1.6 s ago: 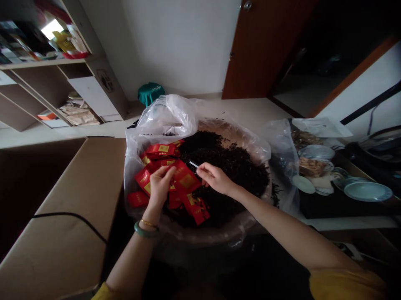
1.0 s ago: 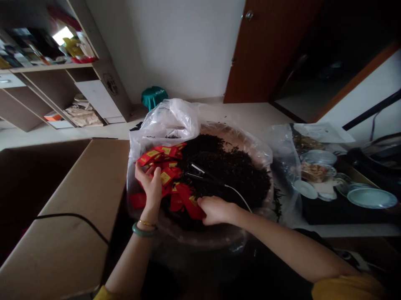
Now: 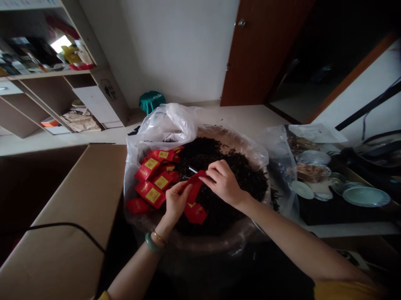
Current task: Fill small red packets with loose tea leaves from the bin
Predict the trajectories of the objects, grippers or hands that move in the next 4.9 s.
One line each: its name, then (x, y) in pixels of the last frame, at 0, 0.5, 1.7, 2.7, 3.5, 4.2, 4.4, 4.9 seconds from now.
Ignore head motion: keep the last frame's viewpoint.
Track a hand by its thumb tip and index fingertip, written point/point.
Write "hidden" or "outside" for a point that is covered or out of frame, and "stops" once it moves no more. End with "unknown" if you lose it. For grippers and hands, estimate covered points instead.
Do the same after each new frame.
black handheld heat sealer: (194, 172) (194, 172) (194, 172) (204, 176) (203, 162) stops
red tea packet: (195, 186) (197, 183) (196, 187) (185, 181) (188, 182) (186, 182) (185, 181) (187, 187)
handful of dark tea leaves: hidden hidden hidden hidden hidden (203, 192) (211, 179) (203, 180)
left hand: (191, 185)/(191, 183) (191, 187)/(193, 185) (195, 192)/(192, 176) (187, 185)/(182, 174) (190, 187)/(186, 176) (188, 188)/(183, 176) (188, 187)/(183, 176) (193, 190)/(187, 177)
right hand: (202, 175)/(203, 176) (197, 181)/(202, 184) (196, 178)/(189, 191) (205, 189)/(201, 192) (206, 204)/(193, 185) (207, 196)/(199, 189) (209, 185)/(204, 181) (201, 183)/(194, 175)

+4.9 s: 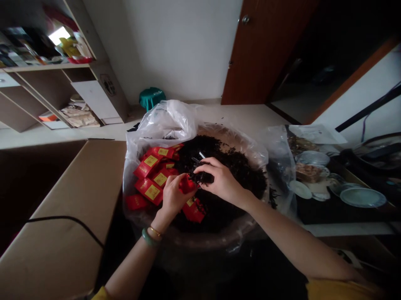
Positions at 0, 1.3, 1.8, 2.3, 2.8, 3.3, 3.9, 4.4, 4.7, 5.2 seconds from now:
black handheld heat sealer: (201, 158) (201, 158) (201, 158) (201, 158) (201, 158) (201, 158) (201, 158) (205, 163) (204, 164) (197, 168)
red tea packet: (187, 184) (189, 186) (189, 186) (190, 186) (191, 183) (192, 191) (191, 194) (191, 194) (192, 194) (187, 187)
left hand: (192, 188)/(186, 174) (193, 189)/(190, 175) (193, 185)/(190, 175) (195, 185)/(196, 180) (189, 179)/(187, 178) (190, 182)/(189, 176) (193, 185)/(194, 187) (195, 185)/(194, 187) (196, 184)/(195, 187) (190, 181)/(190, 185)
right hand: (201, 180)/(194, 173) (197, 192)/(193, 186) (201, 177)/(191, 169) (202, 168)/(201, 169) (199, 174)/(196, 169) (197, 180)/(193, 177) (198, 173)/(196, 174) (208, 171)/(208, 159) (206, 172)/(207, 162) (202, 174)/(198, 167)

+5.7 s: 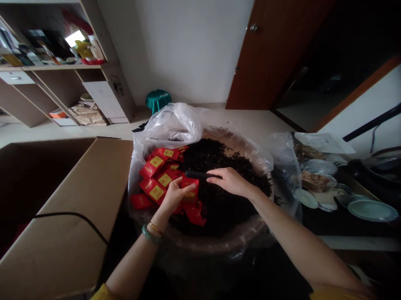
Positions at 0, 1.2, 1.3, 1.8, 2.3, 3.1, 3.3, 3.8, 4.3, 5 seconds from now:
black handheld heat sealer: (202, 175) (201, 185) (201, 185) (204, 176) (206, 179) (209, 167) (205, 172) (209, 171) (207, 179) (204, 173)
red tea packet: (190, 189) (194, 202) (194, 202) (198, 192) (193, 195) (190, 191) (192, 195) (178, 166) (173, 161) (173, 161)
left hand: (197, 185)/(195, 183) (198, 186)/(195, 182) (197, 185)/(195, 181) (207, 197)/(202, 191) (200, 189)/(197, 186) (192, 180)/(188, 186) (192, 180)/(191, 189) (165, 167)/(165, 174) (186, 200)/(184, 188) (184, 187)/(183, 181)
right hand: (206, 180)/(203, 175) (199, 190)/(195, 184) (199, 189)/(194, 184) (203, 180)/(200, 172) (201, 188)/(199, 173) (203, 174)/(204, 163) (199, 182)/(200, 167) (203, 181)/(207, 166) (206, 189)/(206, 179) (208, 215)/(206, 214)

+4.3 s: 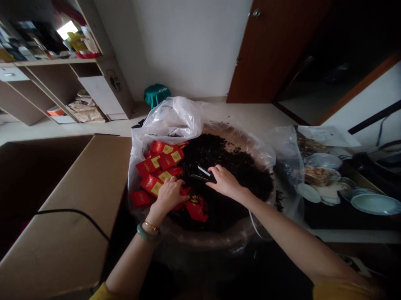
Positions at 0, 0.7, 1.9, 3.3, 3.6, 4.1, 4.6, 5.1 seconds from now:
red tea packet: (182, 196) (181, 196) (193, 180) (202, 178) (202, 181) (202, 182) (201, 186) (186, 174)
left hand: (186, 196)/(184, 184) (184, 184)/(183, 177) (192, 180)/(192, 187) (188, 177)/(189, 179) (195, 180)/(190, 168) (199, 189)/(199, 172) (196, 191)/(198, 177) (185, 179)/(182, 168)
right hand: (207, 185)/(206, 175) (208, 211)/(206, 210) (202, 177)/(197, 163) (199, 184)/(196, 179) (202, 171)/(197, 183) (201, 171)/(193, 182) (201, 173)/(187, 185) (205, 184)/(200, 189)

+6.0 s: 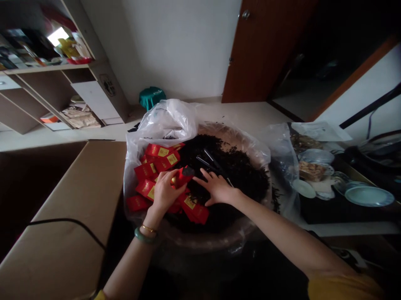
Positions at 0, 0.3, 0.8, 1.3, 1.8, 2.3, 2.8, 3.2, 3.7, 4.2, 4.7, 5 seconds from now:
red tea packet: (182, 177) (183, 177) (188, 179) (188, 184) (191, 184) (190, 187) (189, 187) (188, 186) (190, 186) (190, 187) (191, 191) (192, 193)
handful of dark tea leaves: hidden hidden (212, 164) (200, 175) (204, 176) (200, 182) hidden hidden hidden hidden hidden hidden
left hand: (183, 182)/(179, 171) (183, 183)/(179, 171) (188, 186)/(185, 173) (192, 188)/(187, 175) (194, 189)/(190, 176) (197, 190)/(190, 176) (197, 190)/(189, 176) (196, 192)/(189, 177) (193, 191)/(188, 177) (194, 191)/(188, 176) (192, 184)/(188, 184) (191, 184)/(184, 186)
right hand: (207, 205)/(193, 179) (206, 203)/(194, 196) (205, 170)/(203, 162) (197, 179)/(190, 170) (204, 178)/(197, 174) (196, 186)/(195, 184) (196, 183)/(194, 185) (194, 185)/(192, 189) (192, 192)/(190, 186) (192, 191)/(194, 190) (193, 184)/(190, 184) (192, 181)/(194, 180)

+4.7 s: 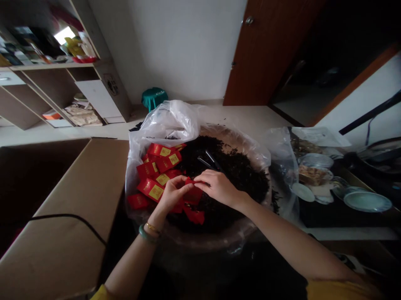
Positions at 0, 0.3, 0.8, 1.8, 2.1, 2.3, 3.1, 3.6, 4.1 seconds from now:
red tea packet: (192, 191) (193, 193) (193, 195) (193, 184) (195, 183) (195, 184) (189, 183) (189, 184) (192, 185)
left hand: (194, 184)/(190, 184) (192, 183)/(186, 186) (200, 188)/(198, 188) (196, 188)/(187, 170) (193, 188)/(192, 175) (193, 187)/(191, 176) (189, 187)/(188, 171) (187, 189)/(189, 170) (189, 191)/(192, 170)
right hand: (195, 184)/(191, 184) (194, 181)/(195, 180) (195, 180)/(194, 181) (196, 182)/(198, 185) (192, 186)/(196, 194) (192, 185)/(192, 195) (205, 210)/(194, 186) (206, 195)/(196, 192) (202, 179)/(198, 174)

